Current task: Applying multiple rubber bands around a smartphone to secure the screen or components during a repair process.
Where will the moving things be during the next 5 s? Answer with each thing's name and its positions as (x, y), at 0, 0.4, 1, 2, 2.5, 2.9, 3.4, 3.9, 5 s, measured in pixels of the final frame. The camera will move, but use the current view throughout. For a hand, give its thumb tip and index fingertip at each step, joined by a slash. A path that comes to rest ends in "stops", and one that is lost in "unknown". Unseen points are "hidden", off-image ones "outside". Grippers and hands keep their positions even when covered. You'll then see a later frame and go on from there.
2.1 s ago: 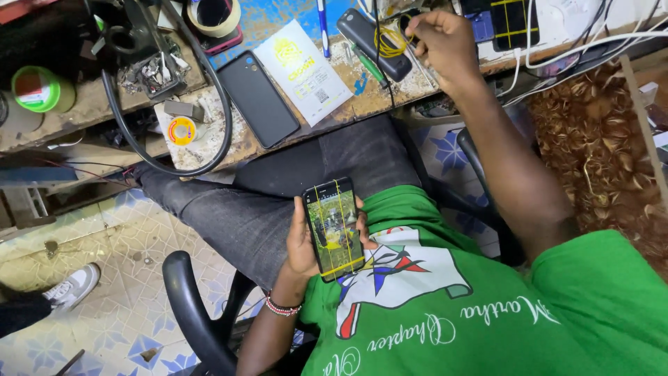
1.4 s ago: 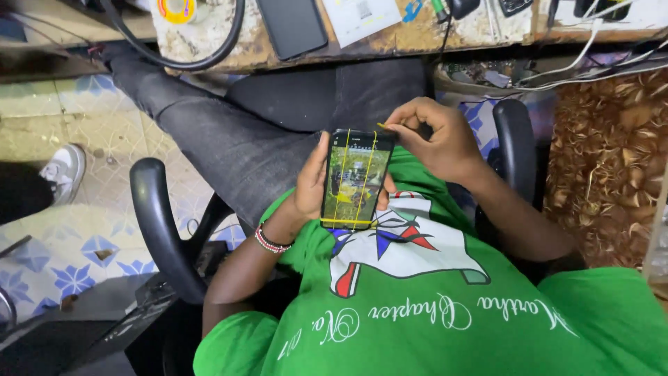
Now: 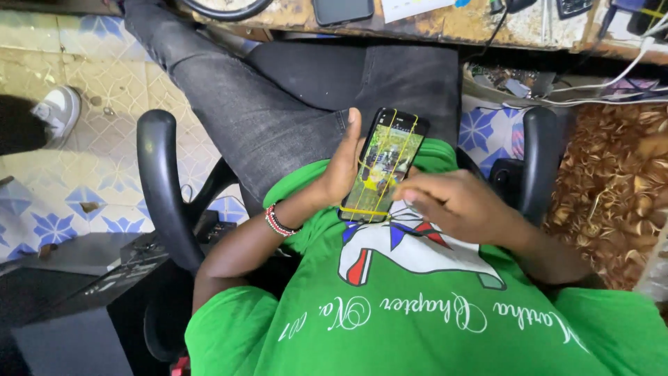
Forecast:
black smartphone: (383, 165) (397, 168) (399, 164) (387, 160) (388, 151) (384, 136) (381, 115) (377, 120) (384, 158)
yellow rubber band: (378, 175) (400, 169) (403, 166) (419, 126) (408, 145) (397, 167) (423, 168) (420, 162) (480, 121)
left hand: (357, 121)/(419, 150) (370, 128)/(422, 140) (374, 151)/(411, 158) (368, 144)/(410, 170) (362, 129)/(408, 161) (355, 109)/(412, 145) (348, 94)/(414, 126) (329, 101)/(402, 130) (354, 136)/(406, 191)
right hand: (409, 196)/(391, 196) (414, 158)/(408, 164) (430, 162)/(424, 168) (445, 146)/(437, 133) (424, 164)/(423, 147) (418, 198)/(416, 198) (481, 212)/(481, 220) (460, 194)/(469, 214) (554, 109)/(542, 128)

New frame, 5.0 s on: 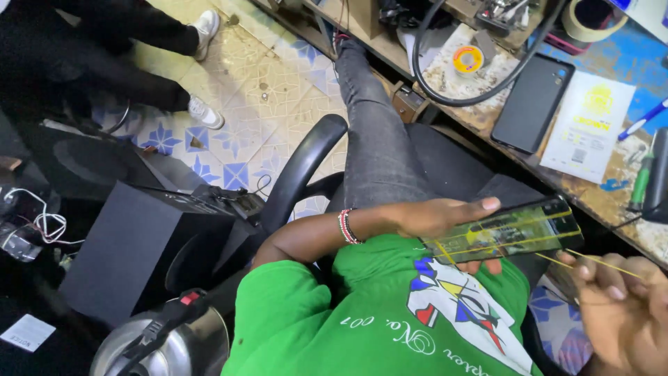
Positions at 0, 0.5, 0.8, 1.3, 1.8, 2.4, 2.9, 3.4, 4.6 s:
black smartphone: (503, 231) (499, 228) (490, 213) (500, 221) (503, 267) (506, 246) (534, 255) (501, 222) (492, 253)
yellow rubber band: (579, 261) (504, 229) (507, 237) (534, 264) (504, 271) (500, 257) (570, 273) (505, 226) (498, 255)
left hand: (496, 202)/(500, 267) (507, 201)/(500, 230) (482, 176)/(498, 226) (485, 182)/(519, 242) (476, 245)/(497, 231) (472, 236)/(497, 209) (526, 243)/(508, 258) (495, 189)/(508, 236) (472, 227)/(495, 236)
right hand: (651, 286)/(634, 296) (553, 274)/(518, 229) (534, 263)/(521, 270) (594, 295)/(582, 320) (547, 239)/(553, 264) (584, 281)/(578, 286) (652, 310)/(586, 269) (529, 259)/(508, 263) (579, 269)/(550, 245)

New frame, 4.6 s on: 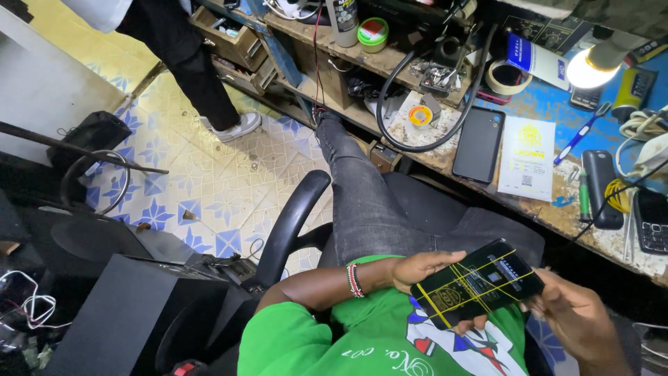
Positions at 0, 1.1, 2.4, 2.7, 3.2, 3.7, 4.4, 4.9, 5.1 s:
black smartphone: (476, 284) (471, 303) (465, 276) (484, 276) (474, 251) (479, 222) (466, 251) (465, 268) (458, 280)
yellow rubber band: (481, 285) (469, 305) (495, 284) (508, 270) (492, 254) (485, 220) (474, 247) (465, 267) (458, 283)
left hand: (452, 261)/(475, 268) (466, 261)/(493, 287) (464, 258)/(491, 283) (483, 276)/(474, 276) (494, 257)/(474, 256) (494, 222)/(474, 225) (494, 203)/(494, 224) (449, 231)/(498, 276) (439, 240)/(492, 289)
right hand: (552, 287)/(525, 270) (524, 290)/(514, 281) (555, 269)/(543, 255) (532, 284)/(540, 257) (511, 264)/(526, 246) (504, 218)/(518, 211) (487, 224)/(495, 208) (517, 267)/(522, 264) (490, 296)/(498, 284)

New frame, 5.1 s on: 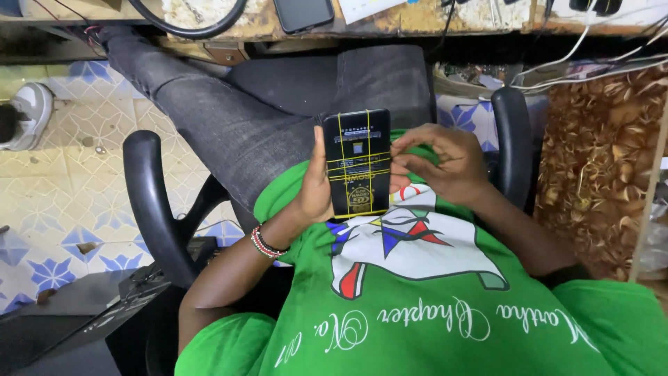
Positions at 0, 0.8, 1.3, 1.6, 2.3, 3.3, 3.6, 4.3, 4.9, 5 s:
black smartphone: (358, 164) (353, 165) (383, 154) (386, 158) (386, 161) (387, 165) (387, 166) (367, 153) (350, 158) (351, 158)
yellow rubber band: (359, 167) (360, 174) (381, 160) (381, 165) (383, 169) (384, 176) (384, 177) (367, 164) (354, 170) (354, 170)
left hand: (315, 133)/(394, 151) (314, 142)/(391, 156) (355, 135)/(364, 120) (358, 150)/(364, 141) (367, 180)/(370, 175) (366, 186)/(359, 169) (365, 187)/(358, 171) (330, 122)/(402, 149) (320, 134)/(391, 145) (323, 134)/(391, 144)
right hand: (395, 162)/(397, 144) (384, 177)/(385, 169) (404, 93)/(376, 98) (404, 101)/(378, 106) (411, 101)/(383, 108) (405, 110)/(382, 110) (401, 111)/(377, 111) (404, 114)/(386, 99) (388, 165)/(387, 161) (389, 165)/(388, 162)

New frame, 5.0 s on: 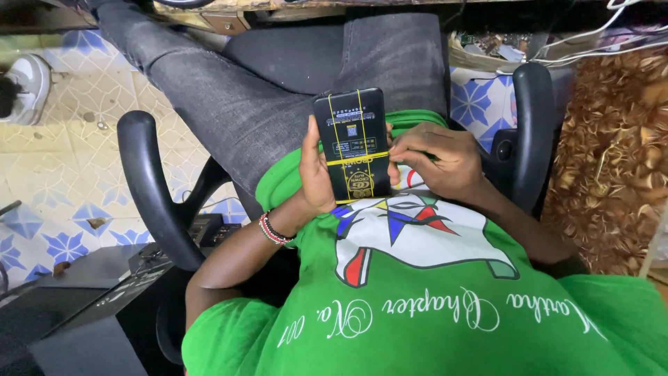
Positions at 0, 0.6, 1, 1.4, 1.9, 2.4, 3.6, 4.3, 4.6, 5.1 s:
black smartphone: (354, 145) (365, 143) (364, 141) (322, 129) (307, 129) (334, 143) (346, 158) (351, 168) (351, 164) (344, 159)
yellow rubber band: (358, 158) (366, 154) (362, 157) (325, 143) (312, 138) (337, 154) (341, 167) (349, 182) (349, 175) (343, 167)
yellow rubber band: hidden hidden hidden hidden hidden outside (342, 130) (373, 118) (392, 112) (337, 129)
left hand: (324, 118)/(398, 129) (326, 125)/(393, 136) (319, 119)/(391, 132) (271, 91)/(357, 87) (240, 73)/(340, 85) (290, 85)/(374, 108) (319, 129)/(319, 97) (306, 110)/(388, 117) (319, 107)/(371, 118) (317, 97)/(344, 96)
right hand: (395, 153)/(394, 149) (419, 132)/(403, 109) (397, 119)/(382, 106) (396, 50)/(385, 46) outside outside (366, 165)/(349, 150) (370, 96)/(382, 107) (455, 96)/(424, 101) (373, 172)/(347, 146)

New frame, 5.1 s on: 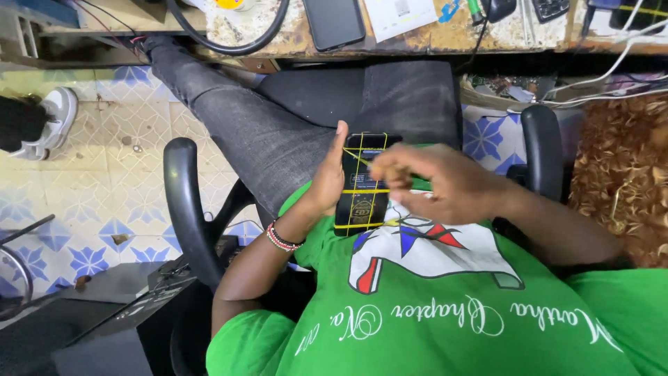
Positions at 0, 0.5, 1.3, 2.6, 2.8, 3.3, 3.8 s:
black smartphone: (364, 184) (356, 182) (371, 188) (375, 185) (371, 181) (377, 187) (387, 196)
yellow rubber band: (363, 191) (354, 192) (368, 200) (373, 194) (369, 190) (373, 198) (380, 208)
yellow rubber band: (362, 157) (386, 158) (382, 162) (391, 160) (390, 156) (388, 163) (400, 175)
left hand: (342, 129)/(366, 129) (321, 124)/(393, 144) (347, 136)/(408, 151) (360, 132)/(408, 151) (359, 132)/(407, 152) (354, 130)/(416, 159) (372, 145)/(427, 163)
right hand: (393, 195)/(370, 171) (457, 172)/(464, 185) (402, 137)/(414, 145) (417, 176)/(414, 182) (424, 174)/(426, 189) (432, 166)/(426, 176) (413, 149)/(418, 127)

